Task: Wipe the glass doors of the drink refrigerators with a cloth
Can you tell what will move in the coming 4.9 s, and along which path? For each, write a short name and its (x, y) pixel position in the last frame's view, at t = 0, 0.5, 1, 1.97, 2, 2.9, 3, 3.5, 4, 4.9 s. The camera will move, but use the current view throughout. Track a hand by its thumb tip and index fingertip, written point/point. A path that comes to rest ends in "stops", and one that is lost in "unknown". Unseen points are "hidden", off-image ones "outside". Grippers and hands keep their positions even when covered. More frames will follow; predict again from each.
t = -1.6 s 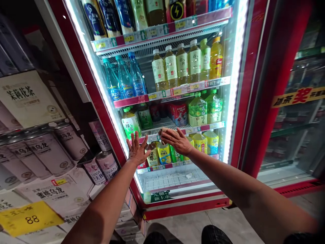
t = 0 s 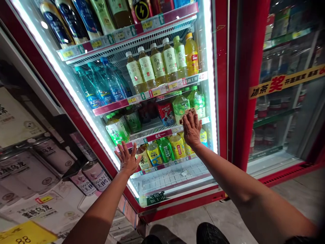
small brownish cloth: (189, 115) (196, 114) (207, 114) (217, 123) (219, 123) (205, 125) (203, 125) (184, 129) (173, 132) (152, 140)
left hand: (139, 155)/(135, 143) (158, 143)/(156, 130) (164, 140)/(163, 128) (165, 143)/(166, 130) (166, 144)/(166, 130) (169, 147)/(170, 134) (169, 147)/(170, 134) (167, 149)/(168, 136) (163, 150)/(163, 138) (141, 156)/(137, 144)
right hand: (186, 127)/(185, 116) (195, 123)/(193, 112) (204, 122)/(203, 111) (208, 130)/(211, 120) (209, 130)/(214, 120) (197, 135)/(200, 124) (196, 134)/(200, 123) (181, 139)/(181, 128) (172, 142)/(169, 133) (155, 150)/(146, 144)

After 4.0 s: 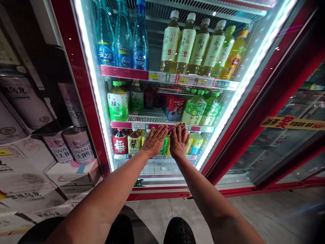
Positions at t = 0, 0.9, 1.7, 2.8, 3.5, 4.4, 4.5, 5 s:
small brownish cloth: (179, 128) (154, 128) (140, 122) (94, 104) (106, 124) (138, 128) (138, 133) (148, 135)
left hand: (162, 142)/(167, 130) (137, 140)/(139, 126) (123, 140)/(122, 126) (103, 147)/(102, 132) (103, 146)/(99, 132) (118, 151)/(114, 132) (119, 151)/(114, 132) (121, 151)/(114, 132)
right hand: (174, 138)/(174, 128) (153, 139)/(147, 130) (140, 136)/(133, 126) (100, 119)/(86, 110) (110, 137)/(99, 129) (142, 141)/(132, 134) (143, 144)/(133, 138) (152, 145)/(142, 139)

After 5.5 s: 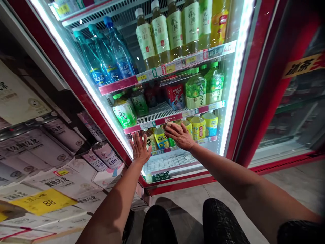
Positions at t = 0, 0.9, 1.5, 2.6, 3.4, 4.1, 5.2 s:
small brownish cloth: (169, 127) (196, 118) (215, 116) (237, 117) (235, 126) (206, 128) (190, 129)
left hand: (150, 146)/(144, 133) (163, 143)/(152, 128) (164, 145)/(152, 129) (167, 144)/(152, 131) (169, 146)/(155, 133) (168, 149)/(160, 134) (169, 155)/(164, 141)
right hand: (174, 136)/(164, 132) (194, 128)/(190, 119) (207, 124)/(209, 114) (227, 121)/(236, 113) (224, 127)/(235, 120) (199, 135)/(201, 125) (184, 139)/(183, 129)

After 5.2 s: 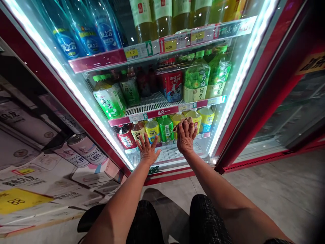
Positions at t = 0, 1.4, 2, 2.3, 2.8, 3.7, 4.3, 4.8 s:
small brownish cloth: (185, 125) (142, 129) (130, 135) (122, 137) (102, 130) (110, 154) (118, 150) (137, 146)
left hand: (160, 150)/(156, 136) (134, 158)/(136, 145) (126, 160)/(123, 146) (123, 161)/(114, 148) (121, 163)/(112, 149) (123, 170)/(115, 157) (124, 166)/(115, 153) (132, 164)/(128, 149)
right hand: (177, 135)/(177, 124) (147, 142)/(136, 136) (135, 146)/(123, 143) (129, 147)/(116, 145) (111, 141)/(98, 137) (116, 159)/(107, 158) (126, 155)/(115, 153) (142, 153)/(132, 150)

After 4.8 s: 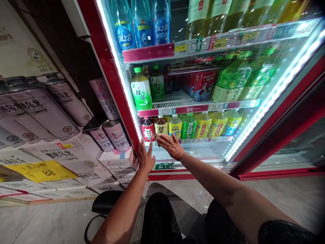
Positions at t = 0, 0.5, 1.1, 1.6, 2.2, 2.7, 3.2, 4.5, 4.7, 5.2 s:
small brownish cloth: (160, 139) (177, 136) (201, 137) (215, 137) (235, 133) (252, 133) (258, 139) (226, 140) (222, 141) (202, 145)
left hand: (152, 156)/(151, 141) (162, 153)/(162, 139) (168, 152)/(168, 138) (174, 155)/(174, 141) (182, 154)/(182, 140) (188, 154)/(187, 141) (190, 156)/(189, 143) (187, 163)/(189, 150) (186, 163)/(187, 150) (181, 159)/(181, 147)
right hand: (165, 146)/(156, 143) (179, 145)/(171, 138) (193, 145)/(195, 136) (204, 142)/(212, 135) (219, 139)/(231, 131) (238, 136)/(252, 129) (247, 140)/(258, 136) (218, 147)/(225, 137) (217, 148)/(219, 139) (203, 153)/(197, 146)

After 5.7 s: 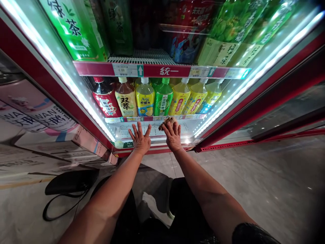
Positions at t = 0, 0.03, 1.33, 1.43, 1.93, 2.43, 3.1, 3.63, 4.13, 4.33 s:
small brownish cloth: (167, 123) (168, 123) (159, 119) (159, 118) (147, 120) (140, 121) (118, 120) (94, 117) (94, 123) (100, 134)
left hand: (148, 138)/(150, 125) (148, 138)/(149, 125) (129, 139)/(128, 123) (127, 139)/(124, 123) (124, 140)/(122, 124) (123, 142)/(122, 126) (117, 140)/(108, 124) (108, 140)/(94, 126) (109, 144)/(97, 131) (110, 146)/(100, 134)
right hand: (168, 133)/(162, 126) (169, 132)/(163, 125) (158, 131)/(152, 122) (157, 130)/(151, 120) (147, 132)/(139, 124) (141, 133)/(132, 126) (122, 132)/(110, 126) (105, 131)/(89, 126) (102, 135)/(89, 129) (108, 142)/(97, 139)

